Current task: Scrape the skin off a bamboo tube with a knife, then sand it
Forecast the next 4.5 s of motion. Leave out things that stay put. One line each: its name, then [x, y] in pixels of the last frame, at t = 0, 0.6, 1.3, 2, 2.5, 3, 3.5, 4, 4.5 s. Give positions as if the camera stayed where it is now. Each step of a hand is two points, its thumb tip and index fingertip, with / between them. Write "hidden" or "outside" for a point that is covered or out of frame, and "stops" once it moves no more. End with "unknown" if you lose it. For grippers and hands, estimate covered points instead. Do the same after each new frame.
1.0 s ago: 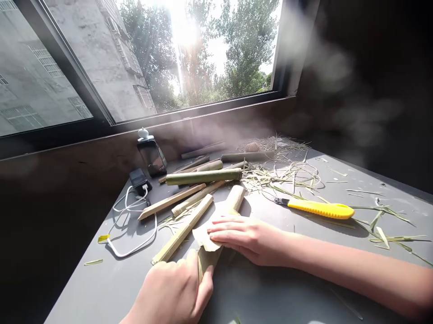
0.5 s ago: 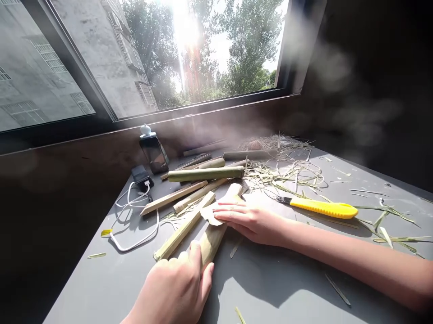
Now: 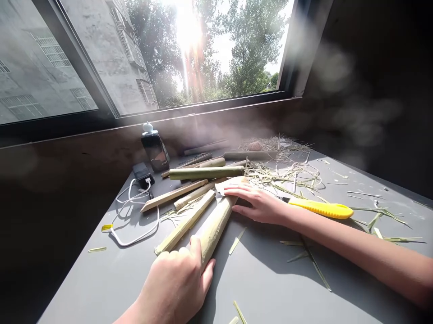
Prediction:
small sandpaper piece: [225, 187] [217, 202] [217, 205] [231, 189] [206, 238] [231, 182] [209, 227] [222, 202] [221, 209]
pale scraped bamboo tube: [214, 229] [215, 230] [215, 231] [220, 228] [222, 228] [221, 230] [220, 235] [223, 234] [222, 238]
left hand: [201, 260]/[191, 255] [208, 252]/[198, 255] [209, 254]/[199, 257] [209, 257]/[200, 258] [212, 260]/[207, 249] [212, 263]/[203, 255] stops
right hand: [234, 210]/[222, 197] [236, 215]/[215, 210] [237, 213]/[216, 209] [243, 206]/[221, 201] [238, 228]/[216, 227] [246, 204]/[224, 200] [241, 224]/[218, 221] [242, 217]/[218, 217] [246, 217]/[222, 213]

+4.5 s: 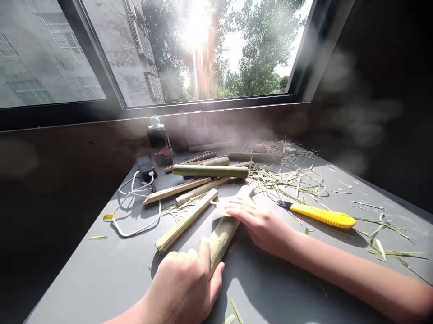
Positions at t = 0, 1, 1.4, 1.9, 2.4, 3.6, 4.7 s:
small sandpaper piece: [223, 207] [234, 187] [219, 205] [206, 223] [240, 178] [209, 224] [208, 228]
pale scraped bamboo tube: [223, 235] [223, 226] [218, 228] [221, 227] [221, 220] [230, 216] [229, 215]
left hand: [212, 262]/[204, 253] [206, 249]/[199, 255] [204, 262]/[200, 248] [206, 261]/[200, 249] [205, 254]/[195, 259] [219, 252]/[213, 245] [217, 261]/[217, 244]
right hand: [248, 216]/[225, 210] [251, 205]/[229, 196] [244, 214]/[221, 206] [240, 223]/[216, 219] [252, 201]/[228, 192] [240, 219]/[220, 214] [241, 219]/[220, 215]

